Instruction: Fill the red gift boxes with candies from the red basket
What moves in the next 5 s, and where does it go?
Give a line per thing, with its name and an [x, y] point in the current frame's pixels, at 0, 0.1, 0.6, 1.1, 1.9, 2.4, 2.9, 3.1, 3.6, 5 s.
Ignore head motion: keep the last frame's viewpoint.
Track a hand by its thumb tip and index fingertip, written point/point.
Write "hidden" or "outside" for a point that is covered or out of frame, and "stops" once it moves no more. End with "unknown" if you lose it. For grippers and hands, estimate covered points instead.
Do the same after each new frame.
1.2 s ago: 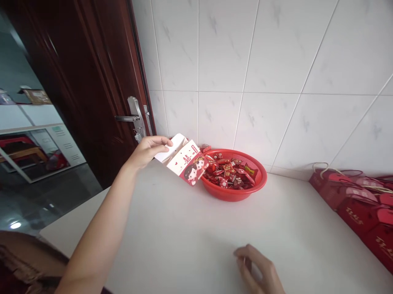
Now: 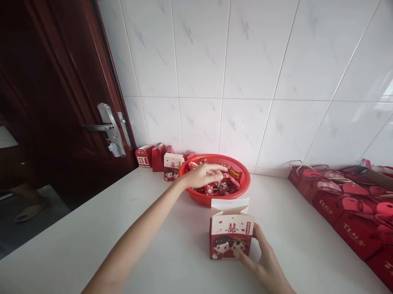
handful of red wrapped candies: hidden hidden [214, 171] [242, 165] [240, 167] [234, 170] [239, 172] stops
left hand: [222, 179]/[229, 173] [217, 170]/[223, 168] [218, 171]/[217, 170] [237, 160]/[240, 162] [222, 159]/[223, 162] [228, 161]/[228, 162] [222, 185]/[228, 181] [223, 183]/[227, 182] [221, 170]/[225, 168] [215, 168]/[221, 167]
right hand: [237, 245]/[240, 222] [238, 243]/[240, 222] [260, 220]/[255, 211] [241, 163]/[242, 165] [239, 161]/[239, 161] [231, 163]/[232, 164] [235, 164]/[239, 164] stops

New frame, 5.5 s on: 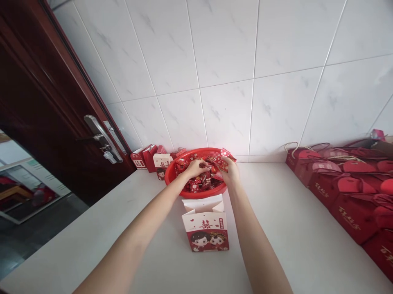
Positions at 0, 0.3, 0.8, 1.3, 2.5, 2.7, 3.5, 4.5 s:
left hand: [209, 170]/[209, 167] [207, 169]/[208, 167] [205, 168]/[209, 166] [213, 173]/[217, 173] [220, 160]/[217, 160] [219, 159]/[217, 159] [202, 169]/[211, 171] [204, 163]/[208, 162]

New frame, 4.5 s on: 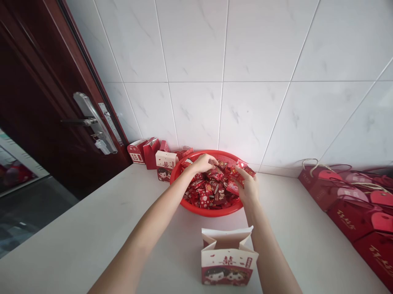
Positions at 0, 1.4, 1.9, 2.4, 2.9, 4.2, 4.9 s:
left hand: [214, 168]/[218, 167] [209, 167]/[215, 165] [209, 179]/[211, 179] [212, 174]/[214, 174] [220, 162]/[218, 166] [222, 164]/[222, 158] [221, 167]/[220, 165]
right hand: [234, 167]/[239, 166] [235, 165]/[240, 166] [234, 166]/[241, 166] [234, 166]/[240, 167] [234, 165]/[236, 165] [227, 167]/[229, 166] [230, 176]/[232, 169]

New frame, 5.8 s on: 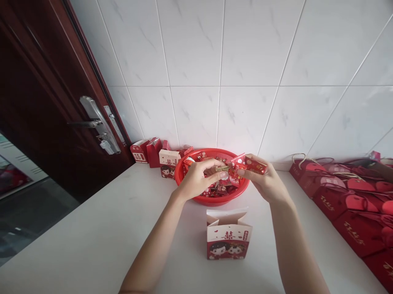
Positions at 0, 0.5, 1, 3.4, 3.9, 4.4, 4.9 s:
red and cream gift box with cartoon couple: [228, 237] [228, 237] [229, 239] [229, 215] [228, 216] [229, 218] [232, 214]
handful of red wrapped candies: [244, 167] [247, 173] [257, 173] outside outside [254, 221] [257, 183]
small flat red candy packet: hidden hidden hidden outside outside [239, 216] [244, 181]
left hand: [228, 173]/[228, 170] [232, 181]/[233, 174] [222, 221]/[220, 228] [217, 226]/[231, 205] [216, 227]/[233, 205] [228, 231]/[238, 209] [223, 222]/[243, 208]
right hand: [238, 172]/[238, 164] [239, 181]/[239, 173] [249, 181]/[249, 171] outside outside [244, 217]/[241, 215] [244, 186]/[244, 179]

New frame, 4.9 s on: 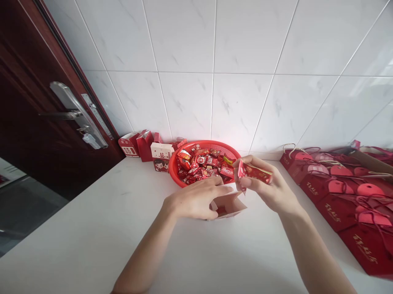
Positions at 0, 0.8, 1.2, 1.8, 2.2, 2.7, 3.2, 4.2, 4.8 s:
red and cream gift box with cartoon couple: [227, 203] [221, 205] [218, 210] stops
handful of red wrapped candies: [251, 174] [231, 187] [222, 193] [232, 190] [250, 187] [223, 191] [221, 195] hidden hidden
left hand: [218, 212]/[237, 197] [213, 208]/[223, 192] [210, 206]/[217, 188] [210, 205]/[222, 182] [212, 207]/[224, 182] [210, 205]/[223, 187] [210, 203]/[226, 184] [213, 201]/[226, 182] [215, 203]/[227, 182]
right hand: [239, 178]/[239, 170] [229, 186]/[218, 185] [228, 189]/[209, 185] [228, 186]/[215, 182] [249, 182]/[253, 176] [222, 190]/[225, 190] [231, 191]/[228, 193] [230, 190]/[224, 195] [227, 195]/[223, 181]

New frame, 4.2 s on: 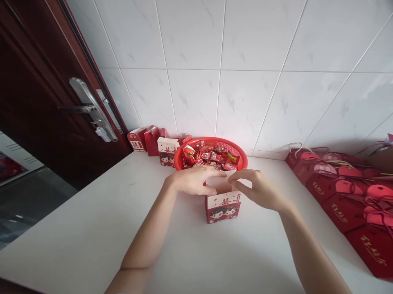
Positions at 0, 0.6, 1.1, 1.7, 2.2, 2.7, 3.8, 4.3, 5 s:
red and cream gift box with cartoon couple: [222, 203] [224, 201] [220, 190] [234, 190] [231, 189] [230, 188] [231, 185] [249, 191] outside
left hand: [215, 193]/[229, 176] [217, 194]/[230, 176] [218, 162]/[223, 149] [226, 167]/[228, 155] [225, 167]/[224, 163] [222, 162]/[226, 157] [227, 163]/[211, 174] [235, 169]/[230, 178] [207, 151]/[210, 151]
right hand: [233, 182]/[227, 187] [230, 188]/[227, 175] [234, 175]/[228, 167] [243, 162]/[240, 158] [243, 161]/[237, 156] [243, 161]/[235, 158] [252, 163]/[249, 169] [267, 173]/[262, 177] outside

